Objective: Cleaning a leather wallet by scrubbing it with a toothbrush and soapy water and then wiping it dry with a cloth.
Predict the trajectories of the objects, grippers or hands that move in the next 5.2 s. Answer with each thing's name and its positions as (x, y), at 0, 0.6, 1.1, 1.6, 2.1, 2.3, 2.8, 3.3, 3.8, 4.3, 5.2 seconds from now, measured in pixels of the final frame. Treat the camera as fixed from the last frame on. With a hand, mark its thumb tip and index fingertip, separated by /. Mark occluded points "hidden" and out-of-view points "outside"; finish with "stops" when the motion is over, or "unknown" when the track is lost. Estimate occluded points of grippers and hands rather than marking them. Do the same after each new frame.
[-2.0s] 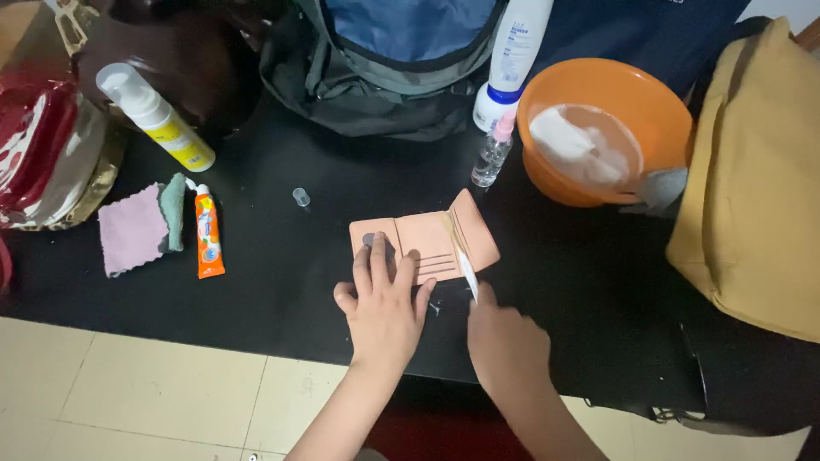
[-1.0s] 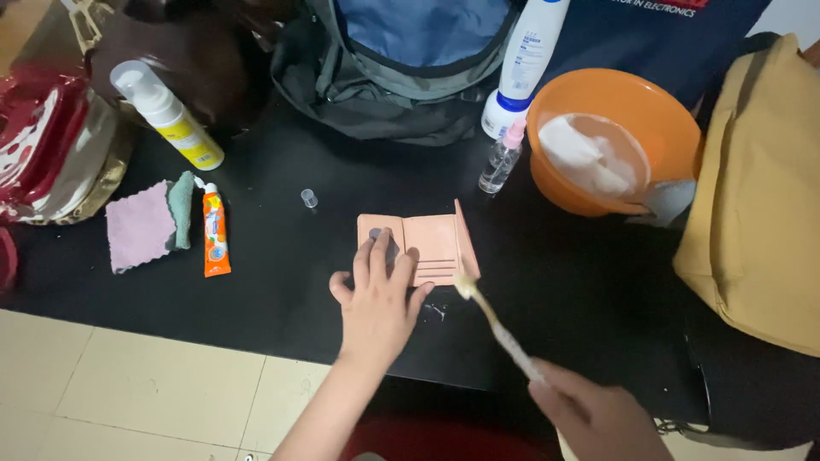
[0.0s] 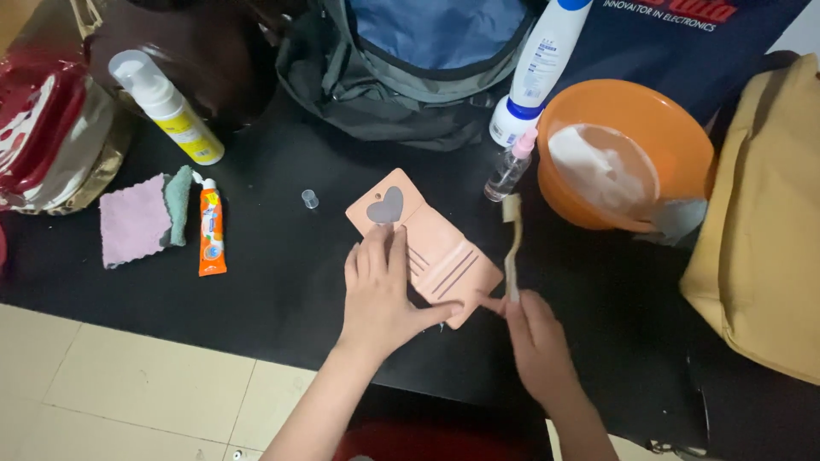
toothbrush: (511, 266) (464, 275) (480, 284) (463, 277) (443, 267) (440, 270) (431, 274) (421, 284) (421, 287) (434, 298) (477, 280)
left hand: (459, 300)/(403, 231) (447, 306)/(388, 225) (442, 302)/(382, 224) (436, 305)/(375, 221) (436, 305)/(366, 223) (436, 305)/(360, 223) (435, 306)/(352, 220) (435, 304)/(355, 218) (435, 304)/(356, 218) (434, 306)/(360, 219) (434, 300)/(369, 218)
right hand: (514, 302)/(494, 311) (481, 302)/(474, 279) (494, 317)/(496, 310) (482, 309)/(486, 307) (459, 301)/(460, 277) (464, 302)/(466, 286) (460, 301)/(467, 320) (440, 319)/(439, 296) (445, 325)/(445, 305) (452, 329)/(462, 333) (492, 310)/(495, 306)

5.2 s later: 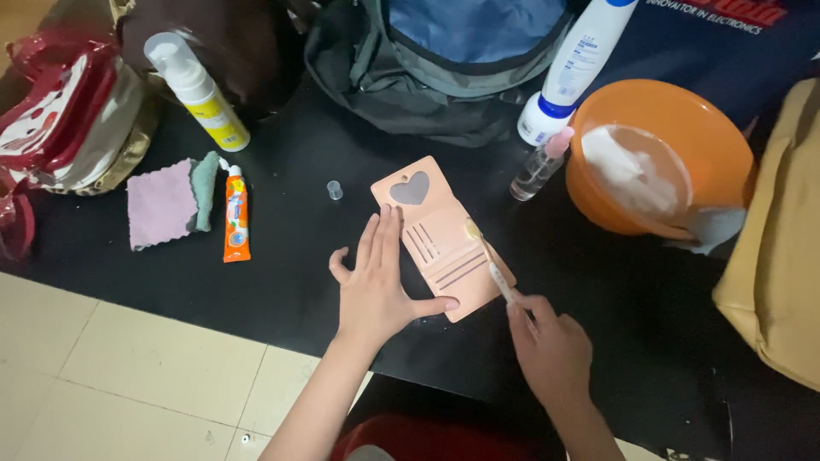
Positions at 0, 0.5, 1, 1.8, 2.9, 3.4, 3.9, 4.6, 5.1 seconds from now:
toothbrush: (500, 280) (490, 253) (483, 247) (505, 311) (504, 319) (525, 304) (488, 328) (518, 314) (529, 320)
left hand: (457, 298)/(395, 212) (460, 310)/(388, 212) (457, 303)/(389, 213) (458, 303)/(409, 222) (458, 312)/(411, 220) stops
right hand: (514, 311)/(517, 307) (501, 283)/(504, 285) (501, 278)/(505, 272) (522, 340)/(526, 332) (520, 357)/(519, 332) (542, 341)/(540, 311) (510, 365)/(502, 330) (534, 354)/(532, 323) (545, 360)/(546, 333)

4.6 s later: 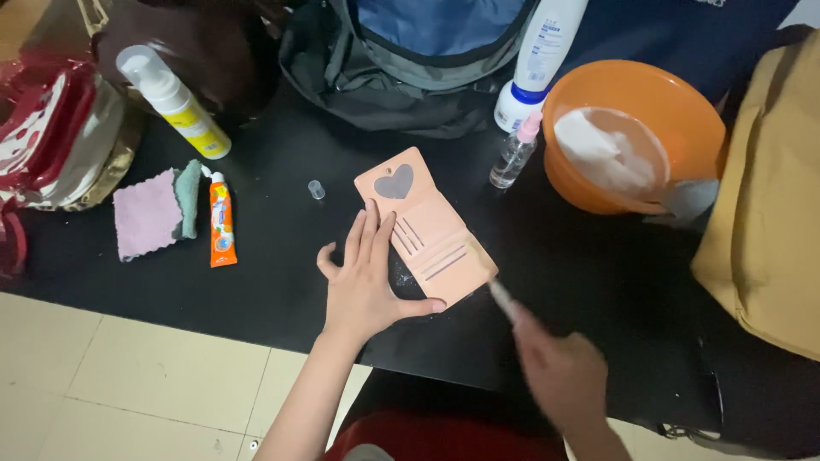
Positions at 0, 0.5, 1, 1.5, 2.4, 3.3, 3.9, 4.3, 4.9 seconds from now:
pink leather wallet: (425, 229) (424, 229) (427, 228) (425, 229) (425, 227) (424, 207) stops
toothbrush: (502, 298) (513, 303) (502, 316) (482, 327) (503, 302) (527, 270) (488, 309) (525, 275) (488, 295)
left hand: (444, 303)/(387, 215) (443, 300)/(389, 214) (444, 301)/(390, 213) (444, 305)/(388, 212) (443, 303)/(388, 212) (421, 260)/(389, 213) (438, 249)/(391, 212) stops
right hand: (519, 337)/(516, 306) (530, 341)/(530, 315) (522, 354)/(519, 324) (510, 363)/(498, 335) (521, 340)/(517, 311) (548, 305)/(540, 275) (521, 339)/(503, 311) (547, 309)/(534, 282) (519, 325)/(502, 298)

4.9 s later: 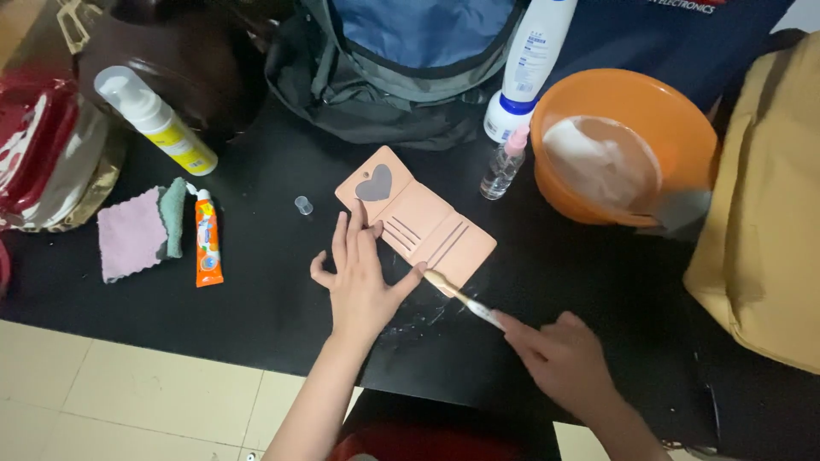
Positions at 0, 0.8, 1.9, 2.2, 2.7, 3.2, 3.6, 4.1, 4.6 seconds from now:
toothbrush: (479, 310) (496, 308) (658, 162) (686, 194) (743, 190) (723, 230) (714, 213) (581, 262) (515, 290)
right hand: (512, 340)/(494, 312) (531, 337)/(507, 310) (699, 164)/(686, 173) (712, 184)/(719, 203) (799, 178)/(796, 209) (774, 235)/(765, 284) (751, 222)/(737, 289) (598, 295)/(590, 313) (534, 319)/(523, 302)

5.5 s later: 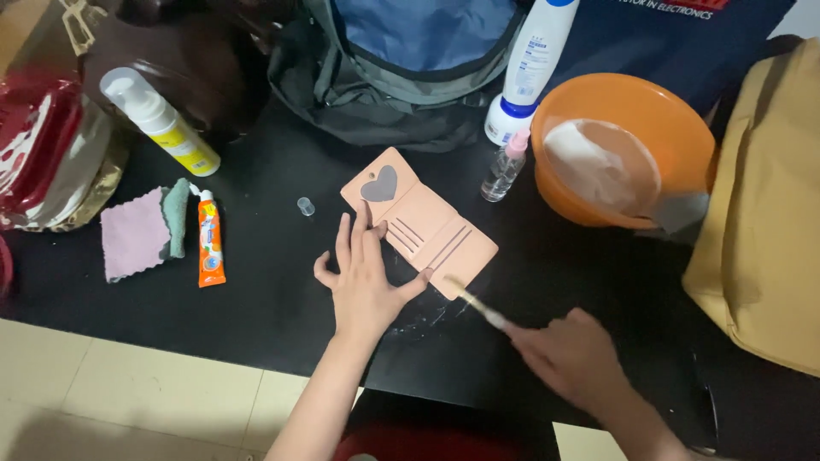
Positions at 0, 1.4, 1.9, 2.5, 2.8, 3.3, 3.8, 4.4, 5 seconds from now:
toothbrush: (495, 318) (494, 294) (485, 320) (497, 280) (494, 263) (482, 269) (513, 282) (504, 306) (485, 329)
right hand: (520, 349)/(509, 337) (519, 323)/(513, 312) (514, 351)/(496, 330) (511, 305)/(523, 317) (507, 292)/(510, 289) (494, 297)/(490, 291) (527, 314)/(523, 294) (520, 338)/(515, 321) (517, 358)/(499, 340)

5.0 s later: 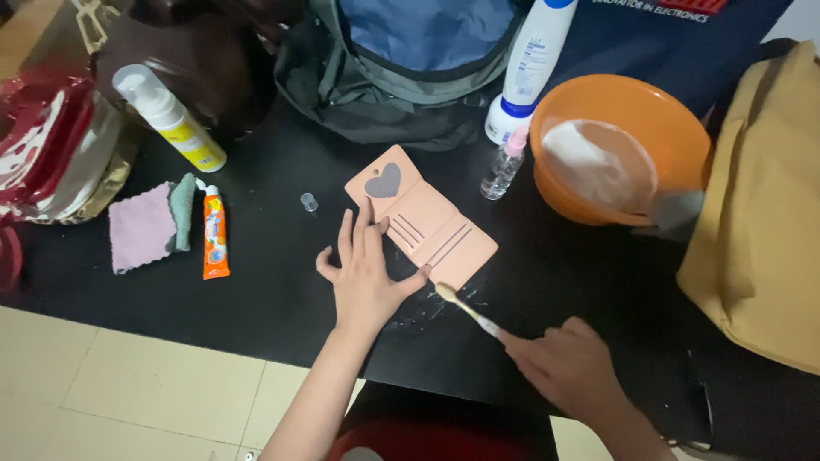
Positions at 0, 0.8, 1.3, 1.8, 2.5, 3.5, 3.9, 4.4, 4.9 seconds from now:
pink leather wallet: (422, 220) (423, 254) (407, 258) (402, 252) (401, 258) (413, 252) stops
toothbrush: (486, 324) (507, 323) (475, 319) (434, 255) (467, 288) (438, 252) stops
left hand: (429, 263)/(385, 219) (410, 275)/(394, 246) (398, 242)/(382, 225) (417, 282)/(374, 250) (420, 283)/(407, 220) (406, 288)/(427, 206) stops
right hand: (517, 353)/(500, 335) (527, 356)/(516, 333) (495, 355)/(486, 326) (460, 284)/(456, 272) (495, 322)/(479, 295) (461, 277)/(454, 263) (457, 278)/(463, 285) (456, 282)/(442, 257) (460, 289)/(447, 263)

